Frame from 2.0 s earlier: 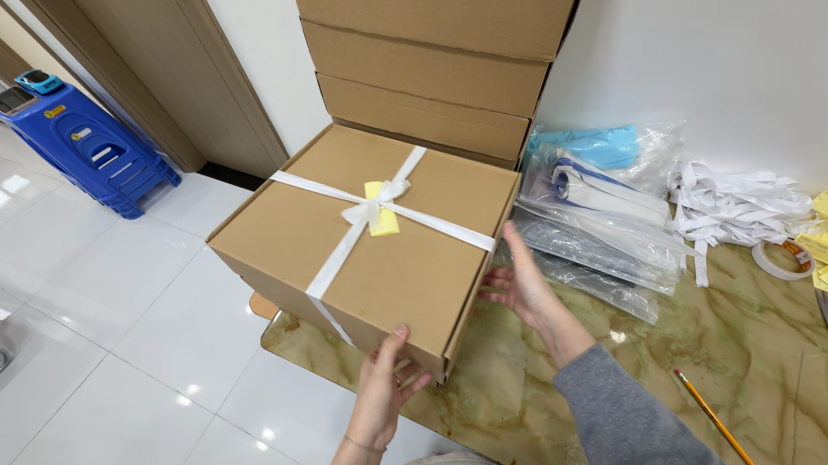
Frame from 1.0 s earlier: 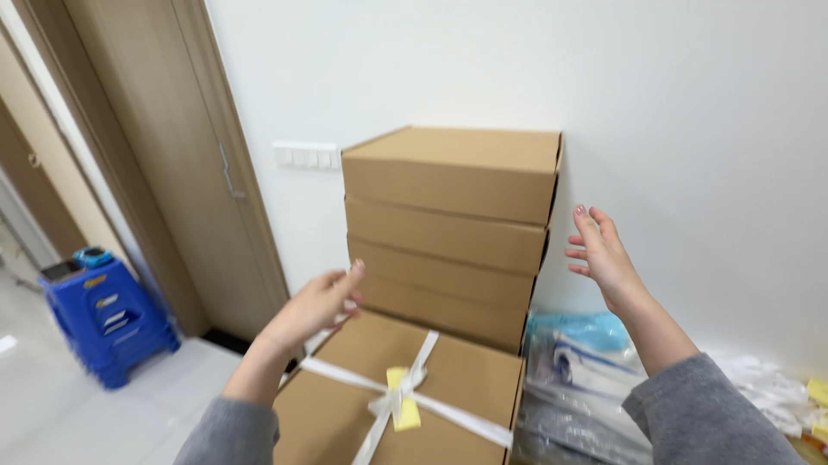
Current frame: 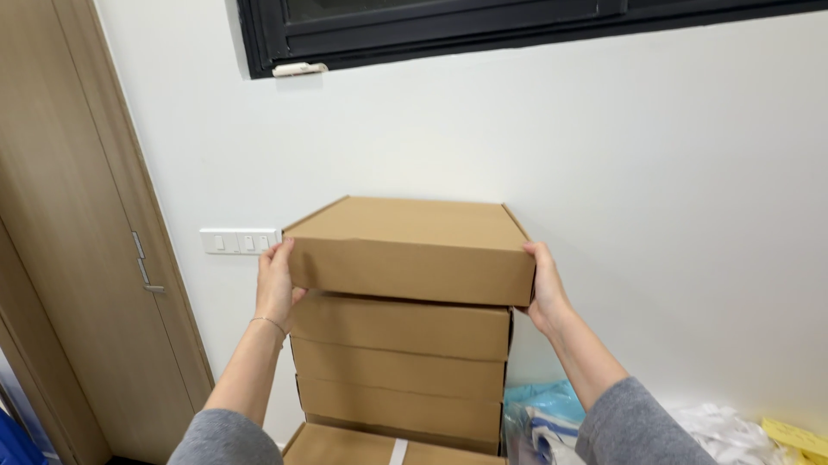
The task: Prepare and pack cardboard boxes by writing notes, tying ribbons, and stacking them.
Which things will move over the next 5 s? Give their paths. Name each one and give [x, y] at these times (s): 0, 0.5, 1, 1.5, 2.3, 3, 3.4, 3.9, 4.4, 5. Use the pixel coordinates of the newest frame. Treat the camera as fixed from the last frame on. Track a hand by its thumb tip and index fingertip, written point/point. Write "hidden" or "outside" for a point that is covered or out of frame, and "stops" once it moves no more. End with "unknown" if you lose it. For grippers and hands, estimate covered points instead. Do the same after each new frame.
plain brown cardboard box: [409, 248] [583, 300] outside outside outside outside outside outside outside outside
white and blue garment in plastic bag: [554, 437] [554, 437] [554, 437] [554, 437] [554, 437] [554, 437] [554, 437] [554, 437] [572, 439] [568, 435]
left hand: [294, 231]/[284, 246] [414, 336]/[404, 338] outside outside outside outside outside/[692, 464] outside outside outside
right hand: [522, 240]/[527, 252] [826, 454]/[781, 401] outside outside outside outside outside outside outside/[543, 460] [567, 461]/[551, 452]

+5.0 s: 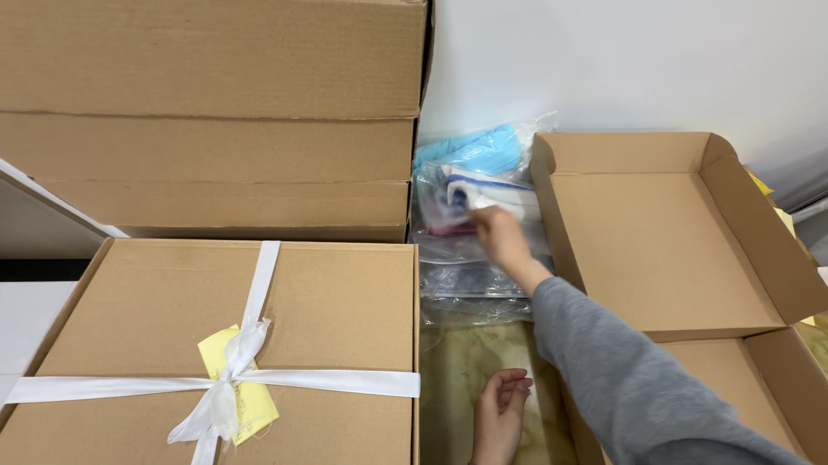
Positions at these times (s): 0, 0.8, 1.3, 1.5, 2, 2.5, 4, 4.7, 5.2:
plain brown cardboard box: [692, 329] [692, 329] [692, 329] [692, 329] [692, 329] [692, 329] outside outside outside
white and blue garment in plastic bag: [489, 200] outside outside outside [753, 443] [793, 455] hidden hidden hidden
left hand: [521, 385]/[526, 377] [477, 363]/[566, 357] [764, 436]/[747, 433] [827, 431]/[763, 404] [812, 429]/[740, 388] [705, 310]/[700, 297] unknown
right hand: [484, 226]/[468, 219] outside outside outside outside outside outside outside outside

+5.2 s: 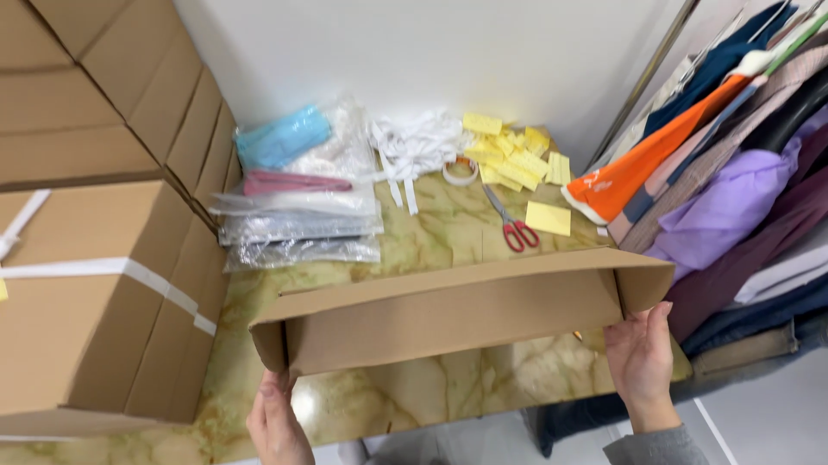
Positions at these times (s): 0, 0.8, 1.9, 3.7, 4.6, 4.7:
plain brown cardboard box: [459, 314] [415, 265] [381, 324] [358, 323] stops
long white ribbon: hidden hidden hidden [426, 224] [394, 376] [431, 380]
left hand: [265, 386]/[279, 351] [256, 278]/[256, 252] [264, 421]/[263, 402] [424, 240]/[437, 223] [371, 391]/[397, 381] [408, 396]/[428, 381]
right hand: [666, 303]/[626, 285] [579, 211]/[583, 194] [519, 367]/[510, 345] [420, 316]/[411, 312] outside unknown

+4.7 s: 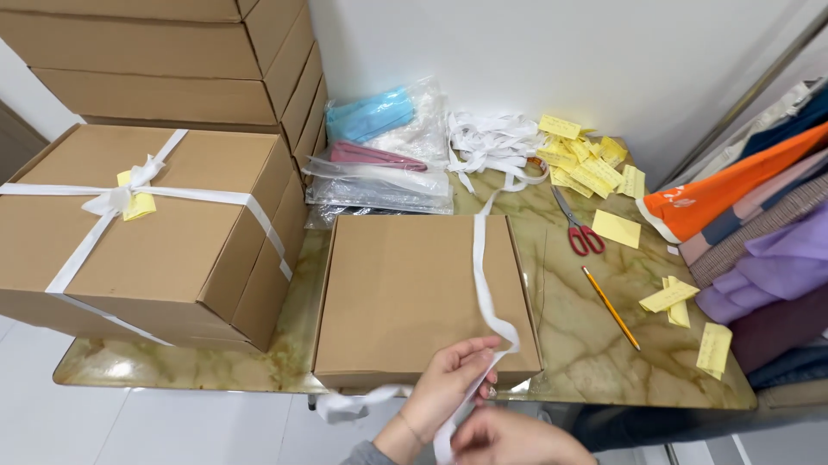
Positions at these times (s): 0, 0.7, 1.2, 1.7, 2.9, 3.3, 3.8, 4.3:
long white ribbon: [505, 342] outside outside outside outside outside outside outside
left hand: [483, 352]/[499, 344] outside outside outside outside outside outside outside

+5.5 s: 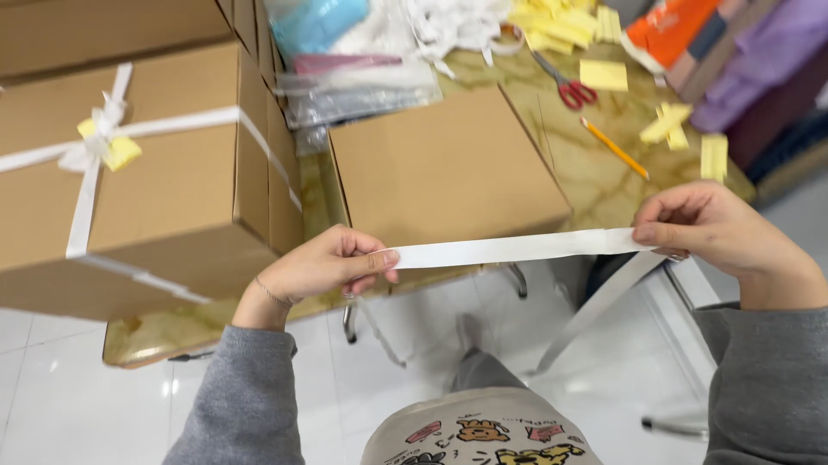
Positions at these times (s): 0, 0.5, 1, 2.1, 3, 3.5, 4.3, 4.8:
plain brown cardboard box: [442, 187] [442, 187] [442, 187] [442, 187] [442, 187] [446, 187] [477, 60] [509, 164]
long white ribbon: [511, 248] [457, 169] [445, 183] [447, 194] [450, 203] [445, 192] [469, 143] [588, 198]
left hand: [397, 262]/[390, 291] [354, 191]/[352, 207] [343, 211]/[341, 216] [343, 226]/[346, 229] [335, 231]/[339, 228] [356, 203]/[348, 201] [334, 131]/[338, 110] [358, 206]/[357, 183]
right hand: [635, 236]/[641, 244] [560, 136]/[562, 146] [543, 156]/[543, 158] [545, 167]/[543, 169] [535, 176]/[532, 174] [529, 176]/[528, 186] [589, 96]/[579, 87] [585, 109]/[571, 101]

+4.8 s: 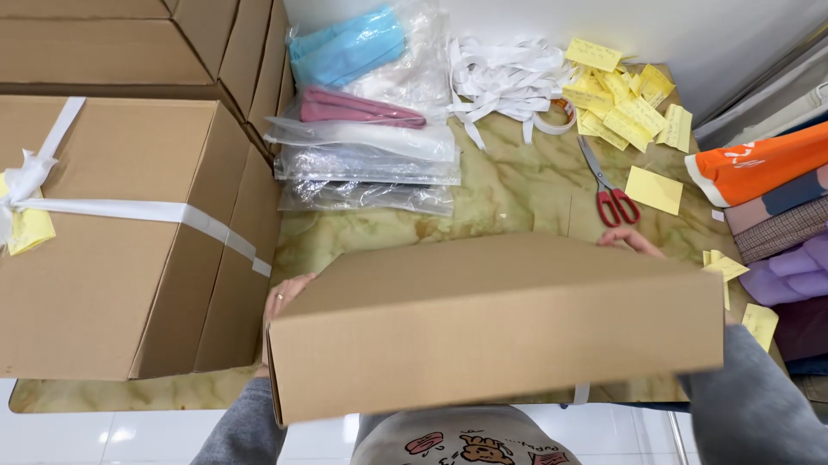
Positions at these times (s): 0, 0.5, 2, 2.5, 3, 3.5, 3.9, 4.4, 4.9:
plain brown cardboard box: [498, 323] [481, 321] [471, 317] stops
long white ribbon: [581, 393] [609, 287] [507, 225] [377, 291] [413, 228] [493, 226] [489, 247] [457, 294] [458, 251]
left hand: [313, 309]/[320, 279] [320, 312]/[335, 298] [415, 213]/[430, 212] [400, 302]/[389, 279] [477, 211]/[461, 212] [530, 148]/[516, 175] [489, 208]/[465, 238] [241, 397]/[218, 445] outside
right hand: [612, 259]/[599, 237] [601, 282]/[584, 275] [502, 257]/[485, 226] [497, 231]/[482, 212] [477, 230]/[467, 202] [491, 200]/[467, 207] [527, 192]/[492, 218] [641, 131]/[624, 162] [666, 53]/[649, 58]

